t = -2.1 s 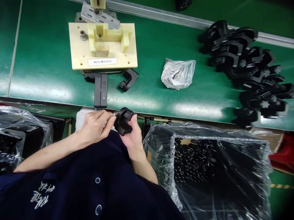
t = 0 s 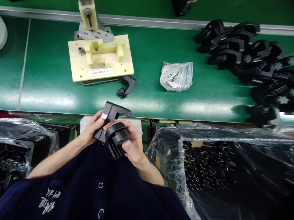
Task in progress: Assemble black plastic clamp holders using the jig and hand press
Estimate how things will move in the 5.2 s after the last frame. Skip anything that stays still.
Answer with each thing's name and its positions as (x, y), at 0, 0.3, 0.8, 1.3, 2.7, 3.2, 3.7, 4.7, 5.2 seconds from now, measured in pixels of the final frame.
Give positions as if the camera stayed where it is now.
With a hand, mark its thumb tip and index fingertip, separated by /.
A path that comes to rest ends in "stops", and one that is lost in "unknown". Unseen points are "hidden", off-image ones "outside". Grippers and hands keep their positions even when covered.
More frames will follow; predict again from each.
black ribbed curved clamp jaw: (114, 138) (134, 143) (122, 127) (129, 124) (128, 134) (129, 129) (131, 130) (128, 123) (120, 133)
black knob with threaded screw: (120, 137) (149, 141) (122, 130) (124, 127) (122, 138) (122, 134) (123, 132) (122, 125) (116, 125)
black L-shaped Bosch housing: (107, 119) (98, 114) (88, 120) (103, 137) hidden (103, 145) (104, 139) (106, 129) (106, 129)
left hand: (104, 116)/(110, 115) (98, 124)/(105, 107) (79, 114)/(81, 110) (103, 146)/(98, 141) unknown
right hand: (124, 139)/(113, 124) (153, 141)/(133, 123) (118, 132)/(122, 117) (119, 127)/(125, 115) (114, 141)/(118, 125) (115, 141)/(119, 121) (115, 133)/(124, 121) (114, 125)/(123, 118) (120, 123)/(116, 119)

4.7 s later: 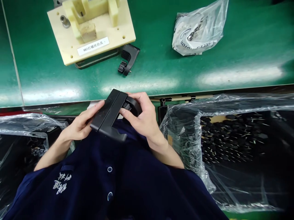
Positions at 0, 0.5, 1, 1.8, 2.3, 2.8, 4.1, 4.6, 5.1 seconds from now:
black ribbed curved clamp jaw: (134, 105) (126, 116) (140, 103) (126, 112) (140, 120) (133, 24) (95, 13) stops
black knob with threaded screw: (127, 107) (120, 108) (154, 96) (135, 120) (165, 127) (127, 37) (84, 22) stops
black L-shaped Bosch housing: (109, 114) (110, 114) (111, 114) (109, 112) (107, 112) (47, 85) (32, 78) stops
right hand: (117, 108)/(127, 99) (123, 105)/(120, 102) (166, 90)/(146, 79) (123, 129)/(131, 102) (159, 131)/(156, 105) (117, 44)/(128, 12) (203, 7)/(200, 17) unknown

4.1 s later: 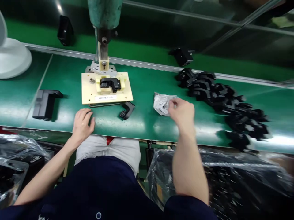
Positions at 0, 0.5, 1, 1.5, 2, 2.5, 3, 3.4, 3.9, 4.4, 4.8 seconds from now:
tiny metal clip: hidden hidden hidden hidden hidden hidden (136, 121) (121, 130) (118, 133) (119, 131) (118, 130)
left hand: (94, 118)/(95, 114) (94, 113)/(95, 110) (94, 116)/(96, 113) (95, 119)/(96, 116) (95, 120)/(95, 117) (96, 121)/(95, 118) (102, 126)/(106, 122) (116, 136)/(121, 132) (115, 136)/(117, 131) (116, 135)/(120, 133) (115, 133)/(119, 134)

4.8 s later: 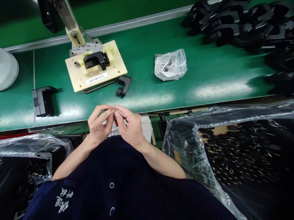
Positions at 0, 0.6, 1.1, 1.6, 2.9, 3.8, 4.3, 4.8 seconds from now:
tiny metal clip: (113, 108) (109, 111) (109, 112) (108, 113) (108, 114) (99, 72) stops
left hand: (111, 112)/(116, 111) (111, 110)/(110, 114) (110, 112)/(109, 113) (109, 113)/(107, 118) (108, 111)/(106, 117) (85, 75)/(85, 67) (91, 70)/(88, 59) (94, 74)/(89, 61)
right hand: (115, 113)/(110, 106) (111, 114)/(107, 113) (111, 111)/(111, 116) (109, 111)/(110, 117) (110, 112)/(111, 117) (100, 71)/(99, 76) (91, 65)/(93, 69) (100, 69)/(101, 74)

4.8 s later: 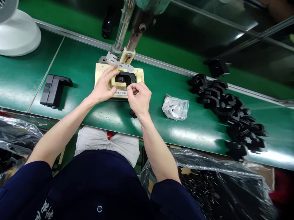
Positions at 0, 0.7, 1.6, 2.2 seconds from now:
tiny metal clip: (127, 87) hidden (124, 66) (124, 66)
left hand: (120, 87)/(120, 73) (119, 84)/(120, 72) (123, 63)/(126, 54) (126, 64)/(126, 58)
right hand: (130, 86)/(127, 90) (121, 74)/(123, 78) (124, 66)/(122, 68) (125, 64)/(123, 67)

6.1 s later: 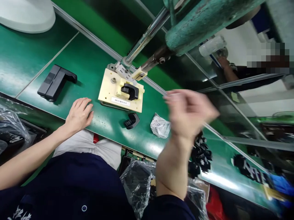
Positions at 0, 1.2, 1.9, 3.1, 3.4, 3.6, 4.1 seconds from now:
black ribbed curved clamp jaw: (131, 90) (129, 150) (129, 142) (148, 113) (150, 98) (146, 92) (134, 89)
left hand: (92, 111)/(96, 106) (89, 136)/(90, 129) (76, 137)/(80, 134) (99, 112)/(101, 109) (100, 113)/(105, 112) (100, 114)/(106, 111) (101, 116)/(108, 108)
right hand: (162, 102)/(162, 90) (118, 150)/(136, 148) (118, 144)/(134, 142) (142, 119)/(147, 114) (143, 105)/(153, 95) (140, 102)/(150, 91) (133, 103)/(138, 89)

